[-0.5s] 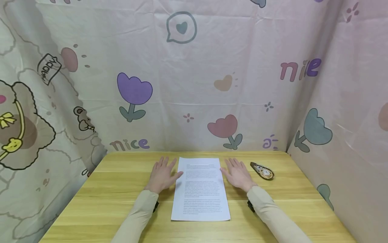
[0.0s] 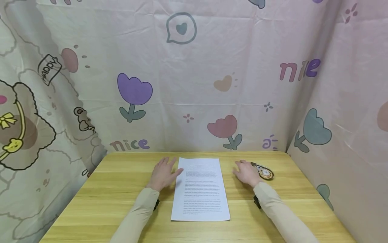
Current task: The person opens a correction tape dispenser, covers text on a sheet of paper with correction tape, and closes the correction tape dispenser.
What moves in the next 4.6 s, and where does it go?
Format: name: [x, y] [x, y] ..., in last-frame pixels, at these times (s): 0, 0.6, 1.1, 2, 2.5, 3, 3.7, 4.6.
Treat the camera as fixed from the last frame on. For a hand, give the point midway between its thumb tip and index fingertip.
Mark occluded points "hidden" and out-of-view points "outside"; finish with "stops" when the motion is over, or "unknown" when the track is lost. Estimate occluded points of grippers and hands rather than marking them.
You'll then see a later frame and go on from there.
correction tape dispenser: [264, 173] [263, 170] [250, 168] [227, 165] [215, 166] [203, 168] [205, 163] [208, 163]
small dark dispenser cap: [253, 164] [252, 164] [245, 165] [222, 162] [208, 164] [192, 166] [193, 163] [177, 166]
left hand: [175, 165] [174, 164] [175, 164] [178, 167] [181, 167] [191, 167] [191, 165] [179, 168]
right hand: [232, 168] [252, 171] [248, 171] [223, 168] [210, 168] [198, 170] [196, 165] [201, 165]

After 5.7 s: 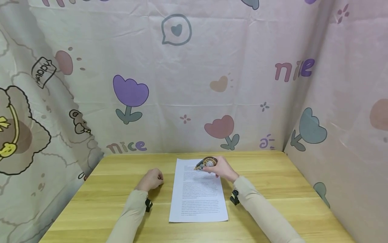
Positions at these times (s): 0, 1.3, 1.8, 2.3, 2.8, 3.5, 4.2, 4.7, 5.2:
correction tape dispenser: [207, 163] [205, 162] [203, 162] [199, 164] [197, 164] stops
left hand: [158, 184] [174, 178] [185, 185] stops
right hand: [200, 169] [199, 168] [197, 167] [193, 169] stops

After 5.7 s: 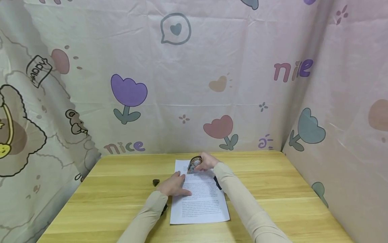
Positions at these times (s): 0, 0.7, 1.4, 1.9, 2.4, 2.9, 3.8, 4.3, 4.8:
correction tape dispenser: [195, 163] [196, 164] [198, 163] [199, 164] [200, 163] [201, 163] [203, 164] stops
right hand: [191, 169] [193, 168] [195, 169] [196, 168] [198, 169] [198, 169] [201, 170] stops

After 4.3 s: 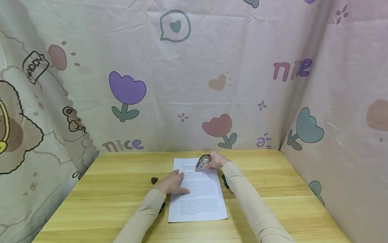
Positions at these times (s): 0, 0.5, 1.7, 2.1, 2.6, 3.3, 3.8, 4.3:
correction tape dispenser: [203, 162] [204, 162] [207, 161] [207, 162] [208, 162] stops
right hand: [201, 168] [203, 168] [205, 167] [206, 167] [207, 167] [209, 167] stops

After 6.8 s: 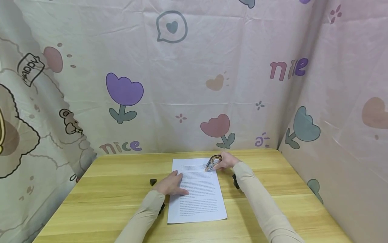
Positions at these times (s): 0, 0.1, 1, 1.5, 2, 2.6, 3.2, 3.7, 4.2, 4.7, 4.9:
correction tape dispenser: [213, 162] [213, 162] [215, 158] [212, 160] [211, 161] [210, 162] [210, 161] [207, 163] [205, 163] stops
small dark dispenser cap: [153, 182] [153, 182] [153, 182] hidden hidden hidden [162, 173] [168, 168] [177, 165] [180, 163] [181, 163]
left hand: [181, 186] [181, 186] [179, 182] [160, 184] [153, 187] [149, 183] [158, 180] [171, 173] [178, 167] [181, 165] [182, 165]
right hand: [212, 168] [211, 168] [210, 164] [206, 167] [205, 168] [205, 168] [204, 167] [202, 168] [199, 167] stops

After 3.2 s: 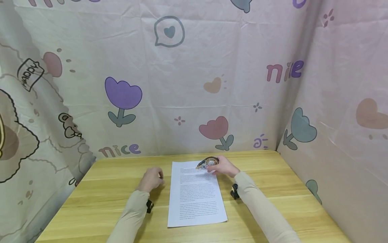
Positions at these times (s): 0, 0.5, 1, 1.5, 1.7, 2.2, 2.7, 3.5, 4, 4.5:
correction tape dispenser: [209, 163] [206, 165] [203, 165] [203, 164] [202, 164] [200, 166] [200, 167] [196, 166] [205, 168] [215, 169]
small dark dispenser cap: [161, 175] [167, 170] [175, 167] [179, 165] [180, 165] [187, 167] [187, 168] [187, 166] [196, 167] [209, 167]
left hand: [158, 183] [170, 175] [177, 170] [179, 167] [181, 168] [185, 170] [186, 171] [185, 168] [181, 170] [173, 171]
right hand: [203, 169] [200, 170] [198, 169] [198, 167] [197, 168] [194, 170] [194, 171] [189, 169] [200, 171] [212, 173]

